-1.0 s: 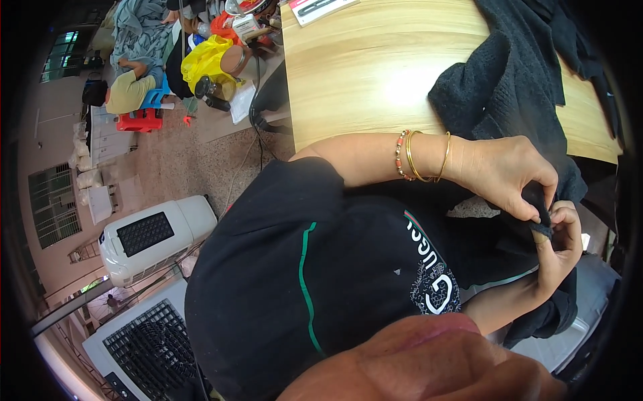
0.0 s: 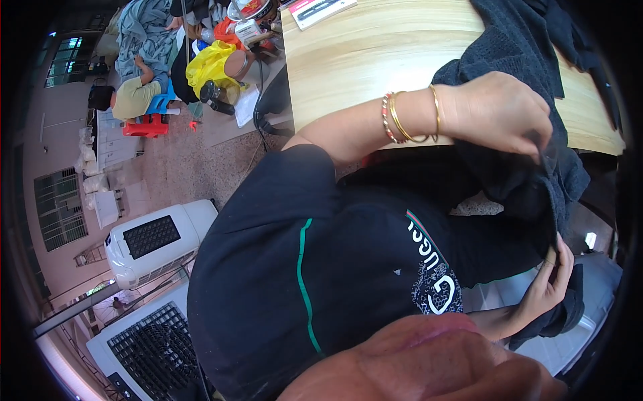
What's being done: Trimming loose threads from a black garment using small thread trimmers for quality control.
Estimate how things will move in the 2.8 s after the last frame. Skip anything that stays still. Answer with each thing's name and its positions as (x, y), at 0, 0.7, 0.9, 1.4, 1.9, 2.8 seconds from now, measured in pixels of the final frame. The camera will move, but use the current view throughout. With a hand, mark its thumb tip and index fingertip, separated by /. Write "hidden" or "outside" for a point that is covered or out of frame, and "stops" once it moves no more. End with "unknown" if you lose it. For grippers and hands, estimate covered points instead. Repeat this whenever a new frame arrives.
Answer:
black knit garment: (517, 80) (519, 166) (515, 172) (515, 180) (530, 210) (517, 180)
left hand: (532, 160)/(534, 146) (482, 106)/(473, 112) (461, 100)/(467, 104) (470, 79)/(488, 87) (502, 149)/(512, 138) (505, 211)/(517, 191)
right hand: (554, 249)/(559, 237) (528, 247)/(535, 236) (525, 247)/(534, 235) (506, 237)/(515, 230) (520, 264)/(534, 257) (511, 227)/(529, 207)

